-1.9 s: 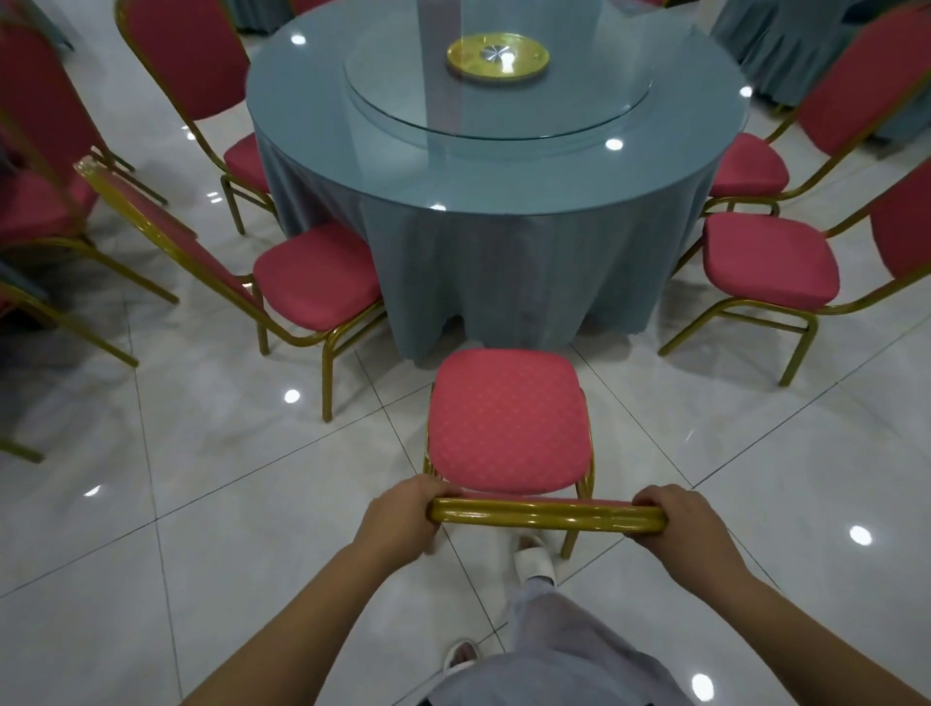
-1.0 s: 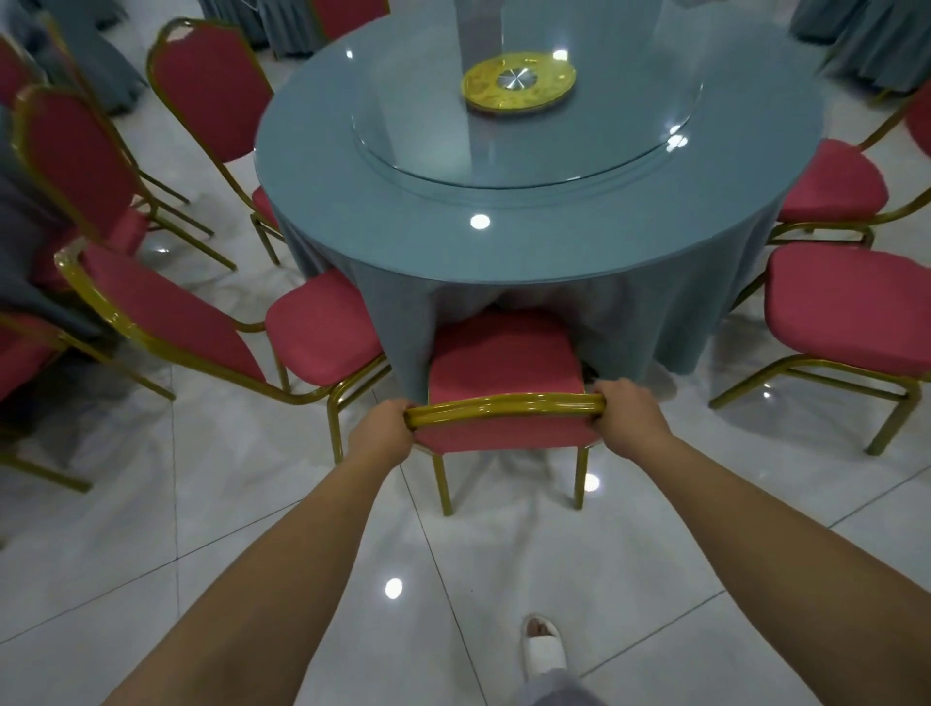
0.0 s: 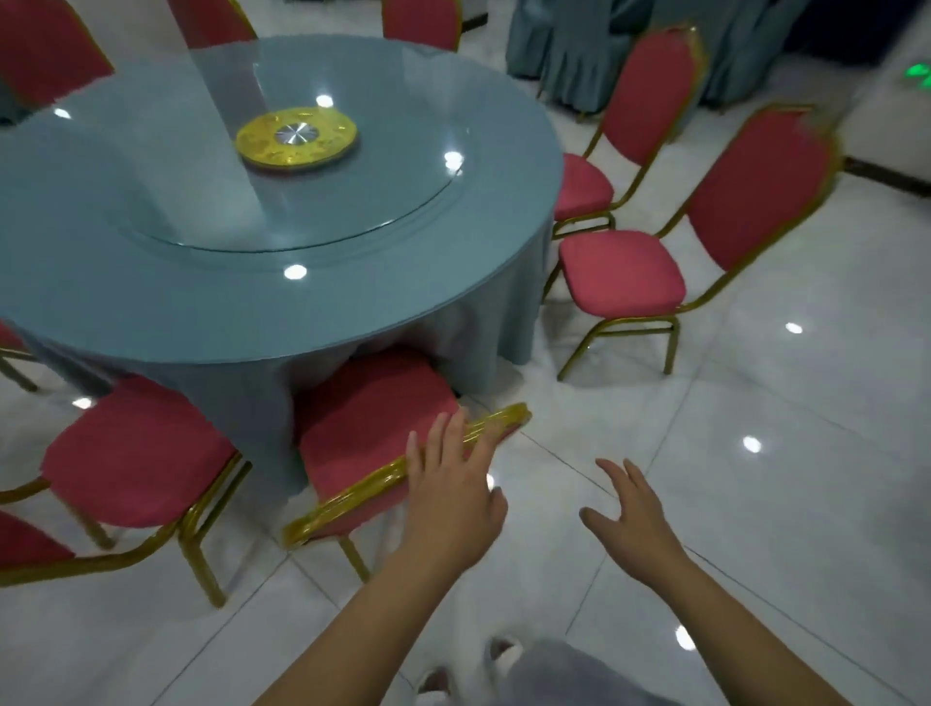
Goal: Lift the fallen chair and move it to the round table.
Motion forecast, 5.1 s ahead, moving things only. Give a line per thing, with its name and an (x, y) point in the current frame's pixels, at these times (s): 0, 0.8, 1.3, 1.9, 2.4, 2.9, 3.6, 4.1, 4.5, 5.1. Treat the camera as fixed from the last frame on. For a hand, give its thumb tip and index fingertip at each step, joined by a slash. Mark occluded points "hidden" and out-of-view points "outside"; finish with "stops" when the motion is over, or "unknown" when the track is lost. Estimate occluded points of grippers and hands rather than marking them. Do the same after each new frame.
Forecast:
red banquet chair with gold frame: (669, 262) (669, 262) (669, 262) (669, 262) (660, 262) (684, 289) (648, 359) (601, 323) (580, 298) (579, 294)
left hand: (498, 484)/(497, 417) (696, 388)/(688, 341) (749, 268)/(736, 234) (860, 159)/(809, 139) (838, 176)/(809, 147) (859, 250)/(850, 215) (822, 369)/(805, 340) (719, 312)/(714, 298) (678, 287)/(680, 271) (669, 285)/(655, 281)
right hand: (579, 510)/(597, 461) (795, 371)/(807, 346) (882, 272)/(900, 252) (908, 180)/(921, 169) (891, 155)/(883, 145) (866, 197)/(847, 160) (835, 298)/(814, 290) (744, 247)/(750, 245) (705, 224)/(710, 218) (701, 224)/(678, 214)

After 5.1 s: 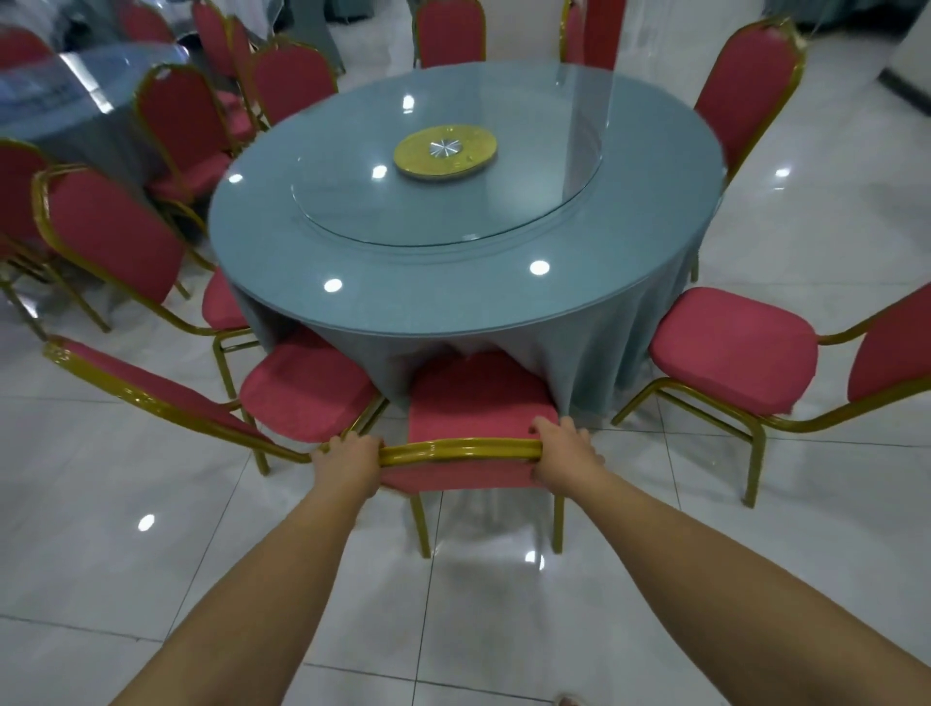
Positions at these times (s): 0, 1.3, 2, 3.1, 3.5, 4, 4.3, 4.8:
red banquet chair with gold frame: (473, 429) hidden (543, 424) stops
red banquet chair with gold frame: (771, 357) (771, 357) (795, 348) (736, 358) (716, 340) (731, 327) stops
left hand: (368, 465)/(381, 452) outside outside (921, 366)/outside (863, 340)/(859, 319) outside/(900, 226) outside/(925, 174) (908, 102)/(862, 97)
right hand: (534, 469)/(529, 433) outside outside outside (909, 269)/(899, 266) outside/(909, 221) outside outside

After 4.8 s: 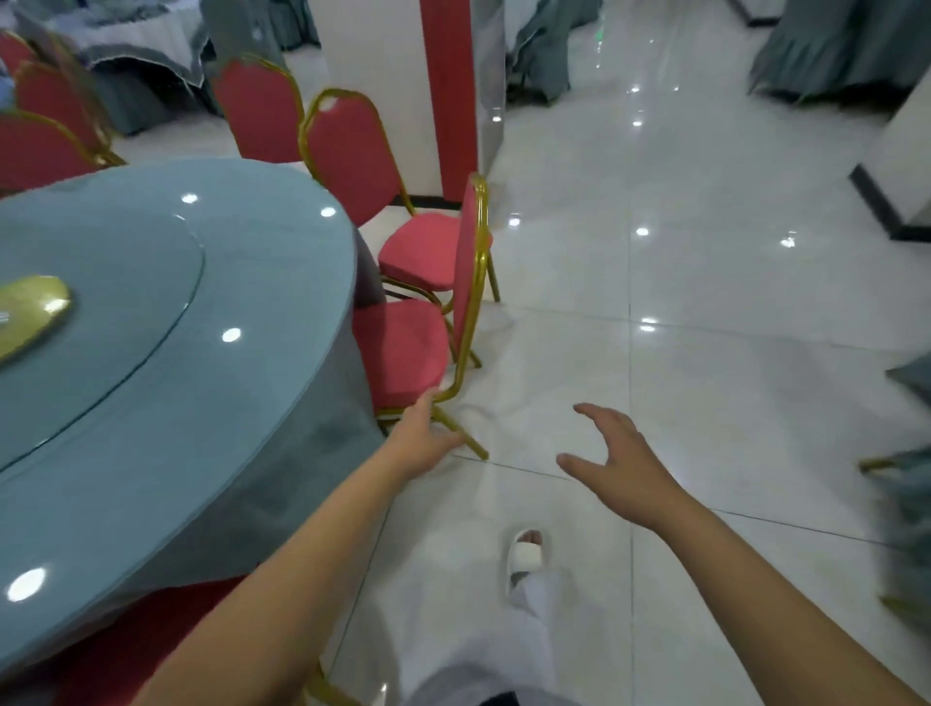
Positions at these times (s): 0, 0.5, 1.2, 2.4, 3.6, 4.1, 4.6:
red banquet chair with gold frame: (429, 335) (437, 305) (466, 338) (493, 472) (409, 450) (412, 451) (405, 431)
left hand: (470, 435)/(436, 391) (503, 253)/(484, 250) (532, 327)/(535, 313) (602, 513)/(584, 487) (477, 471)/(479, 462) (494, 464)/(488, 453) (548, 326)/(498, 318)
right hand: (560, 455)/(574, 405) (619, 277)/(625, 252) (577, 248)/(552, 217) (627, 389)/(617, 392) (510, 345)/(514, 353) (513, 340)/(520, 344) (568, 298)/(532, 276)

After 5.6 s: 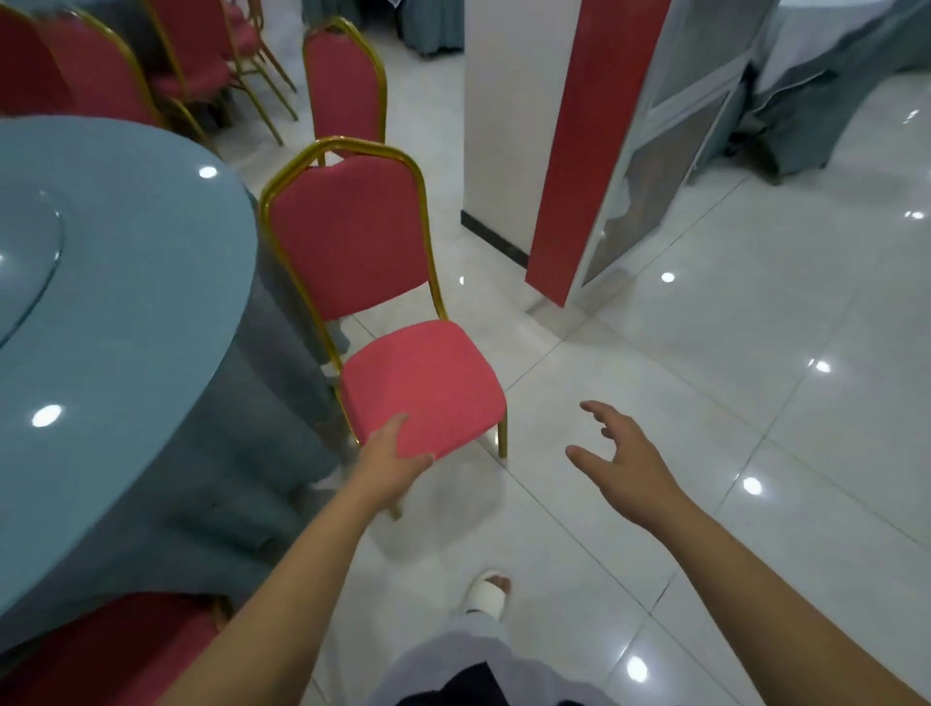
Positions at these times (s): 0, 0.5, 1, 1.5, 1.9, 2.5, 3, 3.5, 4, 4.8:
red banquet chair with gold frame: (393, 335) (393, 335) (393, 335) (384, 311) (412, 333) (479, 408) (526, 428) (496, 408) (393, 433) (324, 432)
left hand: (432, 455)/(406, 411) (510, 266)/(479, 246) (453, 173)/(400, 188) (393, 155)/(358, 182) (459, 175)/(411, 190) (637, 282)/(581, 273) (721, 385)/(689, 333) (640, 396)/(631, 387) (490, 454)/(475, 439) (379, 457)/(375, 445)
right hand: (568, 446)/(580, 401) (631, 278)/(632, 252) (579, 183)/(565, 162) (539, 135)/(528, 120) (521, 136)/(501, 123) (554, 212)/(505, 192) (628, 277)/(624, 278) (607, 294)/(608, 295) (490, 317)/(499, 314) (408, 303)/(410, 314)

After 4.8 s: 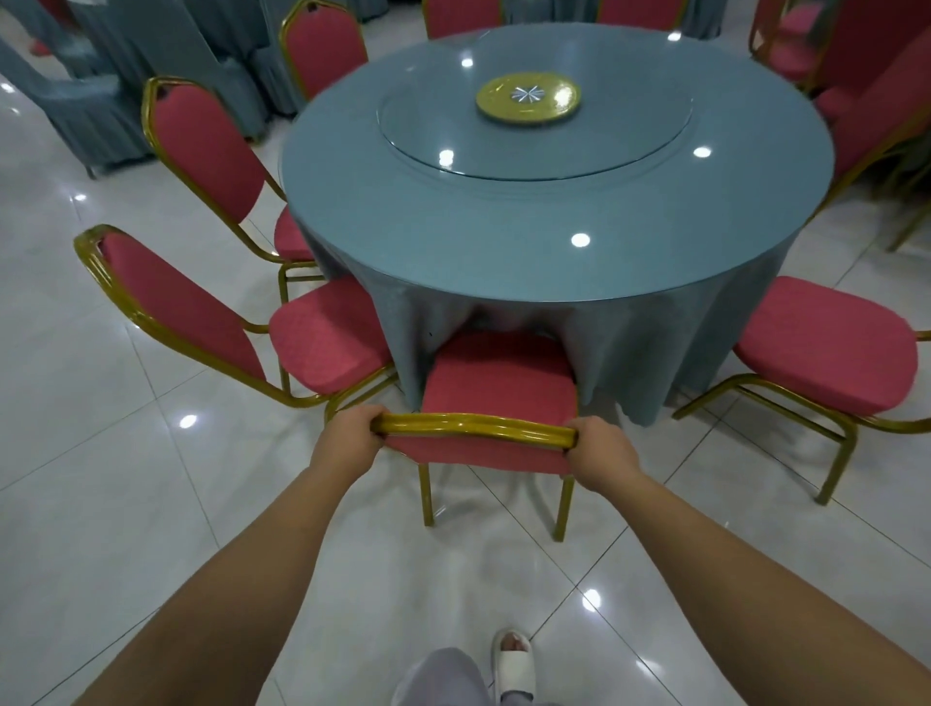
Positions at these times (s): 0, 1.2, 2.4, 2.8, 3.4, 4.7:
red banquet chair with gold frame: (495, 408) (496, 415) (516, 440) stops
red banquet chair with gold frame: (844, 349) (844, 349) (844, 349) (844, 349) (844, 349) outside
left hand: (377, 436)/(389, 431) (370, 441)/(384, 430) (830, 519)/(836, 475) outside outside outside
right hand: (578, 452)/(561, 456) (564, 475)/(556, 471) outside outside outside outside

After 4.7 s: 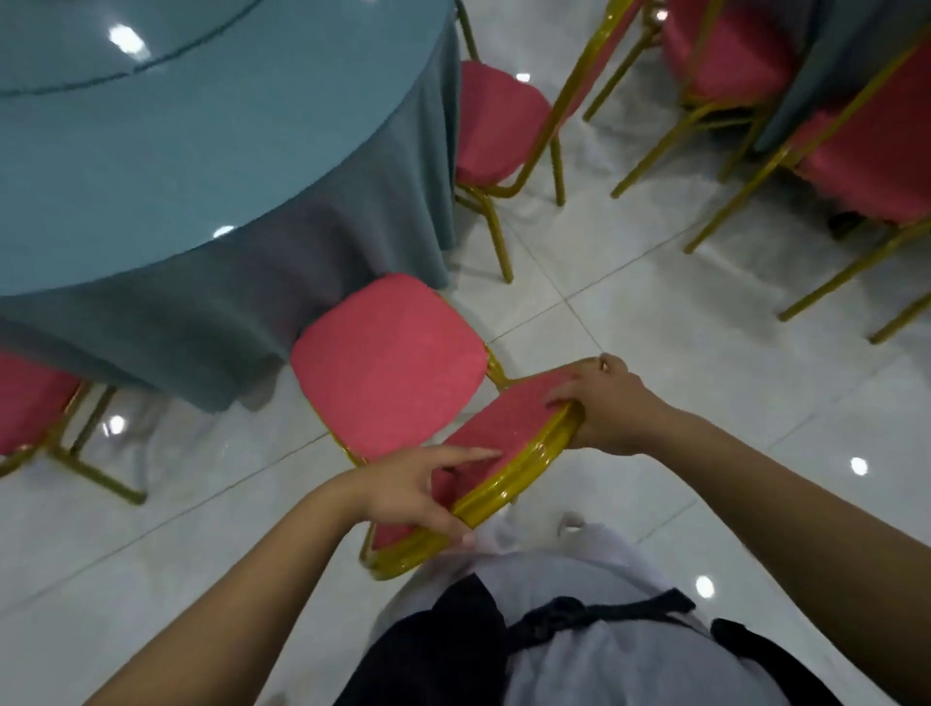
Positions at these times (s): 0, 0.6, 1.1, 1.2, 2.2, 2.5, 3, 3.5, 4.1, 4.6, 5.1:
red banquet chair with gold frame: (422, 408) (415, 416) (372, 471) (352, 461) (244, 373) (251, 366) (249, 366) (222, 384) (222, 384) hidden hidden
red banquet chair with gold frame: (524, 116) (524, 116) (524, 116) (524, 116) (524, 116) (524, 116) (524, 116) (524, 116) (524, 116) (524, 116) (560, 48)
left hand: (478, 537)/(503, 448) (481, 618)/(491, 547) outside/(400, 656) outside/(341, 654) outside outside outside (292, 392)/(283, 322) (598, 176)/(575, 129) outside outside
right hand: (547, 443)/(531, 402) (594, 452)/(573, 455) (543, 526)/(514, 543) (500, 527)/(478, 540) (186, 478)/(169, 481) (193, 462)/(201, 452) (219, 443)/(218, 439) (370, 355)/(376, 328) (706, 169)/(708, 152) (779, 49)/(783, 37) outside

